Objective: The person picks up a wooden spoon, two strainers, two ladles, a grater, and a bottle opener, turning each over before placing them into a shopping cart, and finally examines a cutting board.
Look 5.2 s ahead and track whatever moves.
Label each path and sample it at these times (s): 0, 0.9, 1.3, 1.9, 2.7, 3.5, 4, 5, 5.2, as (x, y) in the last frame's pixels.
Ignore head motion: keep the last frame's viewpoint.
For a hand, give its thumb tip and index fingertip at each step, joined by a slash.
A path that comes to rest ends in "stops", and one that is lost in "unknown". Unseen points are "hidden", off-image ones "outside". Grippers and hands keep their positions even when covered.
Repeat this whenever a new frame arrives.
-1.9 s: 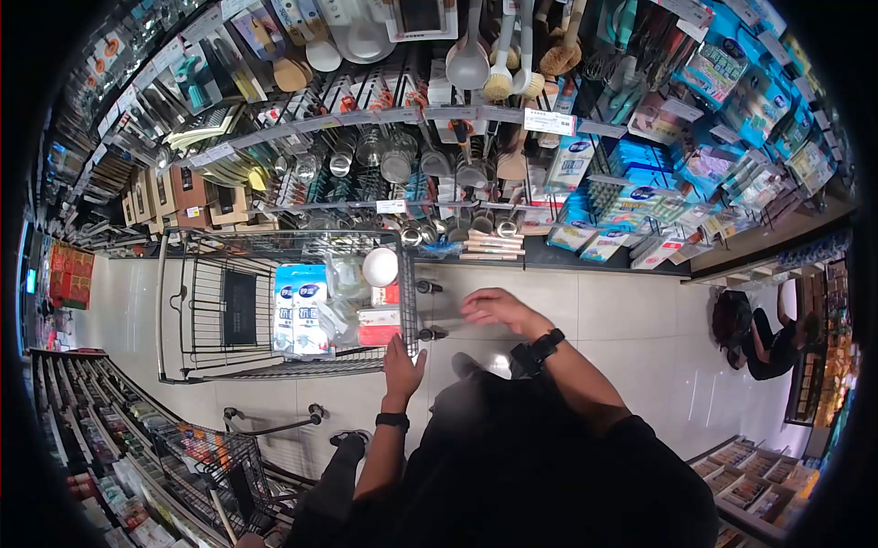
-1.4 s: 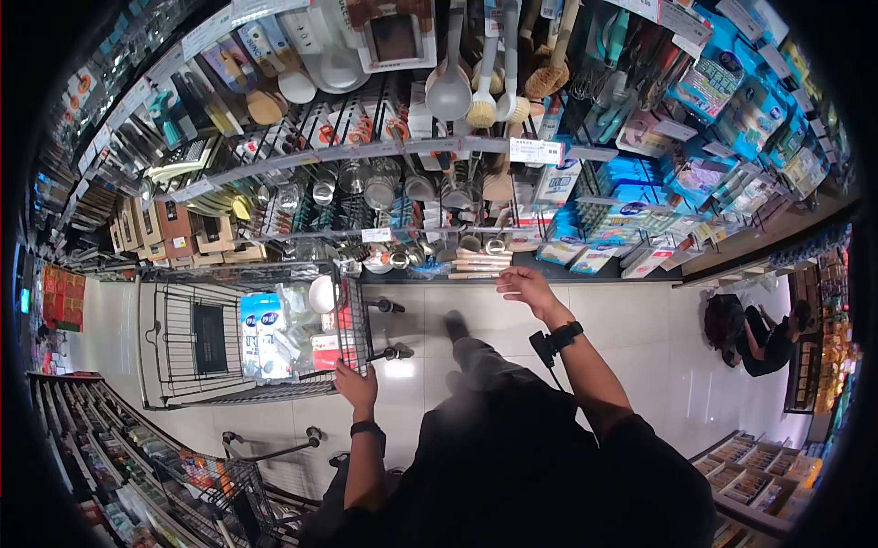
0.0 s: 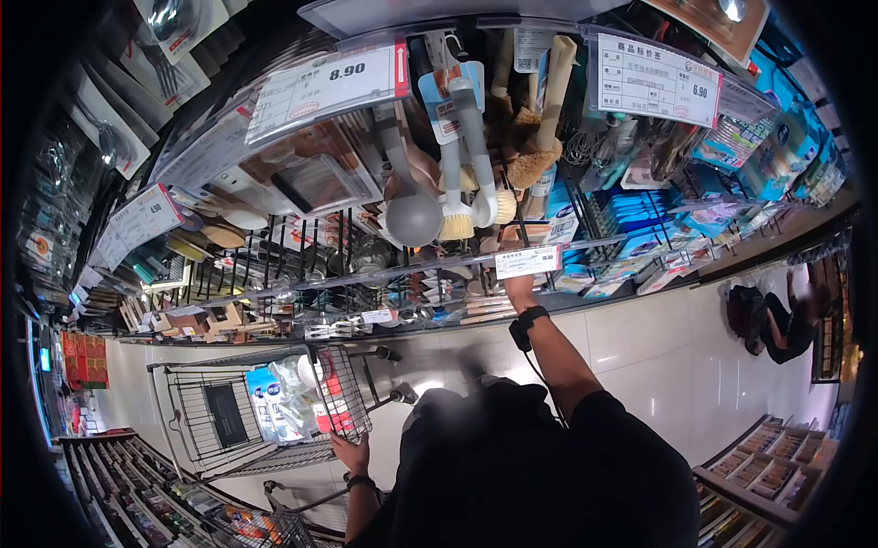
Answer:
wooden spoon with white and tan card: hidden (524, 287) (483, 358) (285, 394) (198, 438) (201, 430) (201, 425) (204, 419) (205, 418)
wooden spatula with blue card: hidden (521, 291) (480, 362) (281, 394) (198, 441) (201, 432) (202, 427) (204, 422) (205, 421)
right hand: (501, 259)/(510, 249) (506, 290)/(510, 288) (479, 352)/(477, 342) (296, 450)/(297, 435) (254, 491)/(244, 475) (244, 476)/(247, 469) (247, 473)/(247, 464) (252, 472)/(249, 458) (253, 472)/(251, 458)

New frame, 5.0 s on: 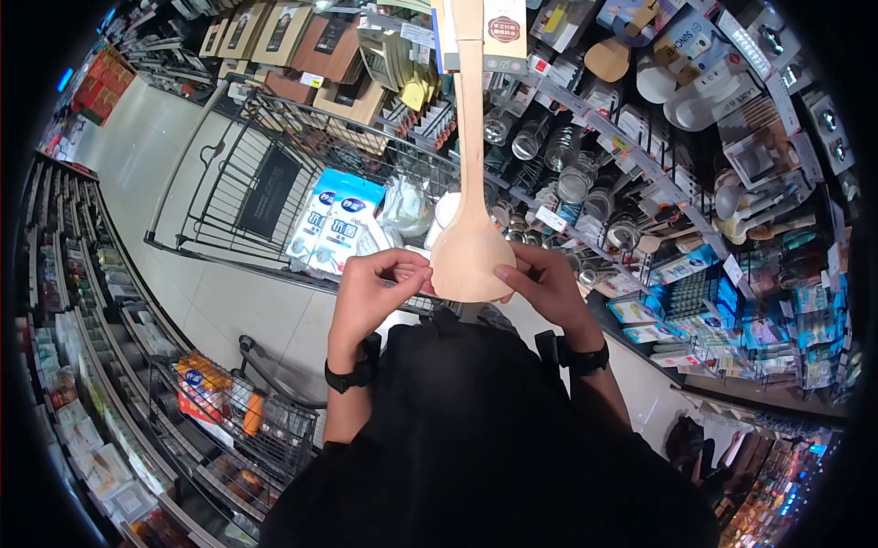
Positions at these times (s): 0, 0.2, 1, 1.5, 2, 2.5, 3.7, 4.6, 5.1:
wooden spoon with white and tan card: (472, 148) (473, 149) (469, 161) (389, 183) (386, 194) (394, 189) (396, 174) (450, 133) (437, 145)
wooden spatula with blue card: (464, 151) (466, 152) (462, 163) (380, 193) (378, 199) (386, 203) (377, 193) (363, 173) (363, 174)
left hand: (425, 274)/(425, 264) (426, 274)/(424, 268) (414, 274)/(411, 269) (422, 207)/(422, 198) (429, 237)/(439, 211) (435, 239)/(444, 214) (430, 223)/(436, 212) (400, 204)/(425, 198) (402, 205)/(426, 200)
right hand: (500, 272)/(488, 250) (502, 273)/(490, 252) (501, 281)/(487, 261) (477, 296)/(482, 273) (486, 288)/(482, 256) (485, 290)/(479, 274) (492, 274)/(488, 263) (508, 261)/(503, 248) (501, 268)/(496, 254)

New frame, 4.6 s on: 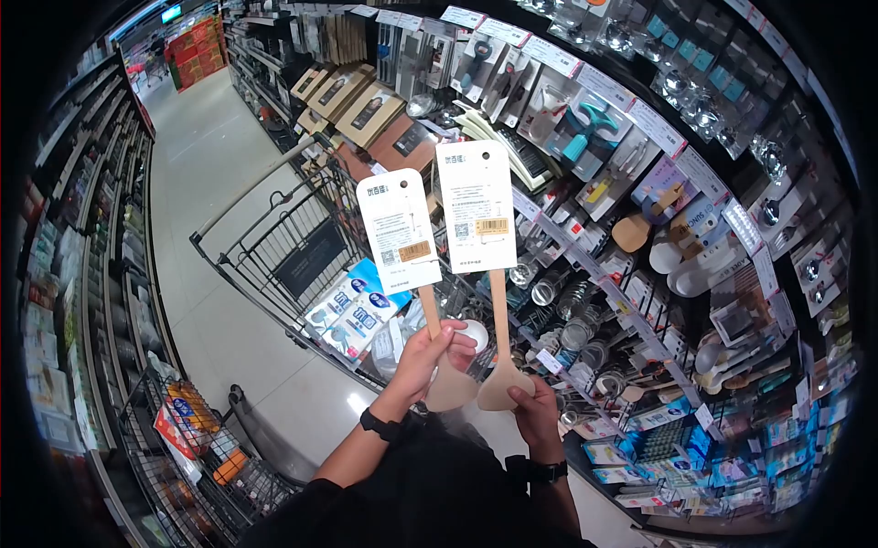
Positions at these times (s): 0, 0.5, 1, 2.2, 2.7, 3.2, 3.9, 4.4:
wooden spoon with white and tan card: (497, 281) (484, 287) (481, 289) (469, 298) (466, 299) (445, 324) (421, 315) (454, 304)
wooden spatula with blue card: (427, 293) (427, 293) (427, 294) (426, 305) (429, 305) (420, 334) (401, 329) (439, 317)
left hand: (448, 327)/(466, 327) (449, 328)/(466, 329) (449, 332)/(466, 331) (447, 333)/(467, 333) (462, 349)/(468, 336) (462, 346)/(467, 329) (438, 329)/(439, 317) (477, 368)/(477, 360)
right hand: (513, 390)/(512, 379) (507, 394)/(505, 382) (505, 393)/(506, 387) (498, 398)/(491, 386) (491, 402)/(488, 383) (501, 400)/(500, 380) (504, 390)/(490, 383) (503, 384)/(495, 376)

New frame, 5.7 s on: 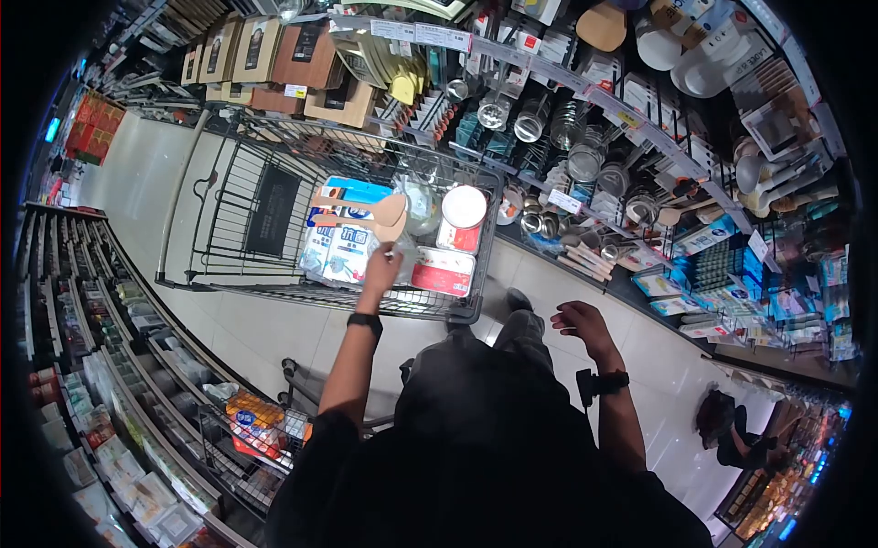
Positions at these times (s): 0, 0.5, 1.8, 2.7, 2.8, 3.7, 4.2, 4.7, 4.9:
wire shopping cart: (329, 222) (320, 220) (276, 190) (264, 179) (265, 179) (269, 172) stops
metal strainer with white card: hidden hidden hidden hidden hidden (608, 148) (605, 151) (596, 162) (597, 164)
metal strainer with white card: hidden hidden hidden hidden hidden (612, 147) (609, 150) (601, 161) (602, 162)
left hand: (403, 250)/(393, 244) (451, 319)/(424, 320) (357, 273)/(347, 276) (335, 266)/(307, 249) (348, 263)/(306, 250) (356, 261)/(309, 248) stops
right hand: (567, 308)/(559, 310) (549, 290)/(542, 292) (572, 280)/(565, 281) (603, 179)/(598, 180) (594, 163)/(597, 166) (601, 139)/(602, 145) (595, 146)/(595, 154) (591, 156)/(590, 161) (591, 157)/(589, 159)

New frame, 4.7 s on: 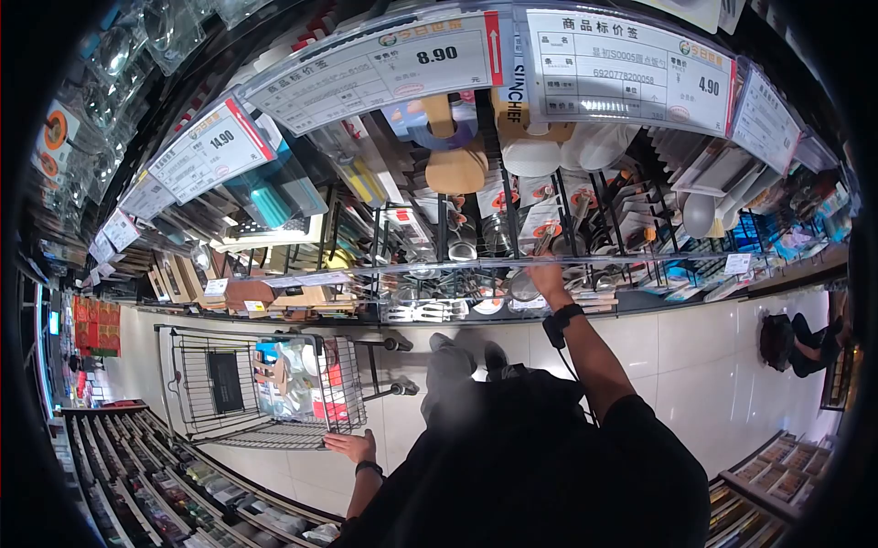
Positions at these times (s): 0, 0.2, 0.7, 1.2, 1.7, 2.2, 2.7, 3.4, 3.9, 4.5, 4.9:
metal strainer with white card: (536, 256) (536, 262) (525, 293) (543, 324) (530, 430) (501, 453) (504, 456) (555, 494) (535, 487) (522, 463) (508, 473)
metal strainer with white card: (540, 252) (540, 257) (529, 292) (547, 324) (533, 433) (508, 457) (513, 466) (558, 499) (546, 492) (560, 520) (560, 530)
left hand: (368, 430)/(325, 435) (369, 430)/(325, 435) (368, 429)/(325, 435) (444, 374)/(437, 352) (475, 431)/(496, 402) (449, 464)/(459, 460) (448, 485)/(452, 484) (469, 514)/(491, 499) (480, 521)/(484, 509) (468, 513)/(478, 507) (456, 523)/(466, 520)
right hand: (528, 254)/(529, 257) (527, 260)/(527, 260) (525, 288)/(525, 288) (527, 330)/(526, 321) (508, 431)/(508, 428) (458, 469)/(468, 463) (467, 488)/(465, 485) (515, 513)/(506, 505) (501, 514)/(505, 506) (533, 526)/(533, 519) (530, 537)/(528, 529)

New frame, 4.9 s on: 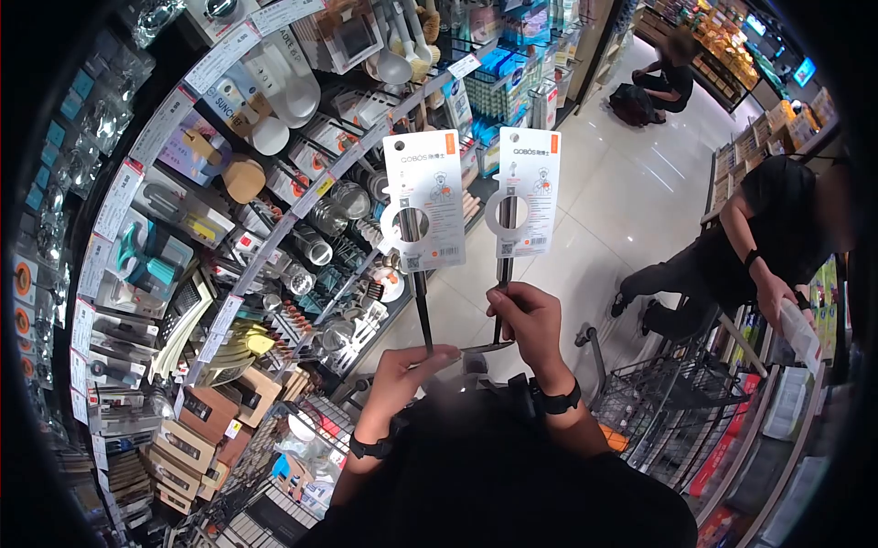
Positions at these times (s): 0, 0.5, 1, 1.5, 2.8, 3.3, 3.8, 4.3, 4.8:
metal strainer with white card: (418, 277) (396, 280) (401, 280) (407, 278) (395, 276) (382, 275) (395, 273) (426, 273) (428, 271)
metal strainer with white card: (505, 267) (494, 274) (488, 276) (484, 276) (481, 281) (476, 283) (493, 272) (500, 266) (508, 261)
left hand: (444, 357)/(453, 352) (423, 360)/(434, 352) (427, 359)/(438, 351) (430, 360)/(442, 353) (424, 362)/(436, 354) (416, 361)/(426, 352) (417, 366)/(428, 358) (436, 367)/(446, 361) (435, 369)/(447, 360)
right hand: (493, 296)/(489, 298) (484, 307)/(483, 306) (478, 307)/(476, 307) (474, 307)/(473, 306) (472, 313)/(473, 313) (470, 313)/(469, 313) (484, 298)/(481, 297) (486, 294)/(482, 292) (490, 292)/(487, 290)

